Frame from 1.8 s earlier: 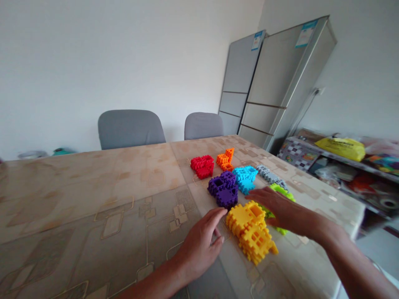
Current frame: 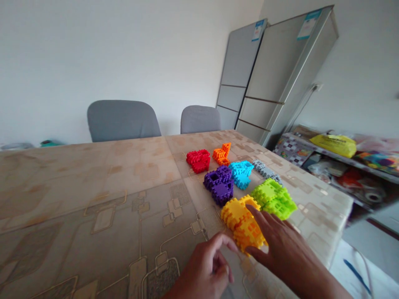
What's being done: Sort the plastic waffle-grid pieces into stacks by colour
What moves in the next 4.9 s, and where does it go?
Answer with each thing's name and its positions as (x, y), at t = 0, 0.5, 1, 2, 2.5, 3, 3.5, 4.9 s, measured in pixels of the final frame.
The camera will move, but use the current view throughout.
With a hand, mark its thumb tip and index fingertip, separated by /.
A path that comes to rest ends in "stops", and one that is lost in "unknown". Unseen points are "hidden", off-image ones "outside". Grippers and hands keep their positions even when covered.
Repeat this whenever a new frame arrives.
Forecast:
left hand: (226, 277)/(235, 254) (231, 271)/(233, 248) (235, 278)/(240, 258) (217, 230)/(223, 210) (215, 230)/(224, 209) (224, 262)/(234, 238) (227, 265)/(233, 236) (223, 259)/(234, 237)
right hand: (252, 242)/(246, 207) (257, 244)/(248, 209) (271, 249)/(251, 217) (266, 246)/(253, 211) (255, 243)/(248, 213) (256, 242)/(248, 212) (257, 248)/(248, 214) (260, 242)/(249, 210)

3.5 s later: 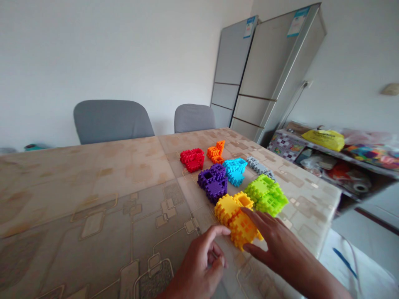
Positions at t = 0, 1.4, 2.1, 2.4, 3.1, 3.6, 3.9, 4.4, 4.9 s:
left hand: (221, 262)/(227, 233) (217, 257)/(228, 234) (217, 259)/(229, 237) (216, 257)/(228, 236) (214, 256)/(225, 235) (215, 256)/(225, 236) (212, 240)/(218, 222) (206, 214)/(213, 197) (200, 219)/(206, 204)
right hand: (251, 243)/(241, 211) (254, 237)/(243, 207) (256, 237)/(246, 210) (246, 242)/(249, 200) (240, 230)/(245, 196) (241, 234)/(241, 198) (255, 244)/(249, 201) (254, 236)/(246, 196) (251, 240)/(249, 199)

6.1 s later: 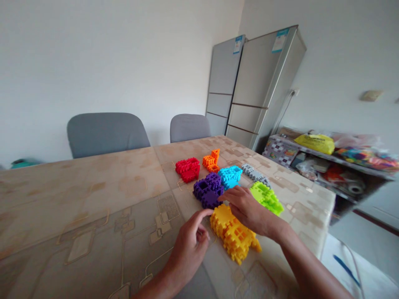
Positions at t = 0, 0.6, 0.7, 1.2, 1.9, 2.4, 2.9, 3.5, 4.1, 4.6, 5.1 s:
left hand: (204, 235)/(211, 214) (202, 237)/(212, 214) (202, 238)/(212, 215) (201, 238)/(211, 213) (204, 244)/(214, 218) (203, 243)/(212, 217) (204, 242)/(212, 215) (205, 243)/(213, 215) (200, 243)/(208, 218) (180, 265)/(191, 240) (236, 275)/(237, 231)
right hand: (231, 204)/(219, 207) (222, 203)/(228, 214) (222, 203)/(228, 215) (222, 205)/(228, 217) (223, 207)/(227, 219) (237, 191)/(234, 199) (246, 186)/(240, 194) (220, 205)/(225, 216) (260, 184)/(253, 182) (282, 165)/(274, 167) (271, 164)/(268, 164)

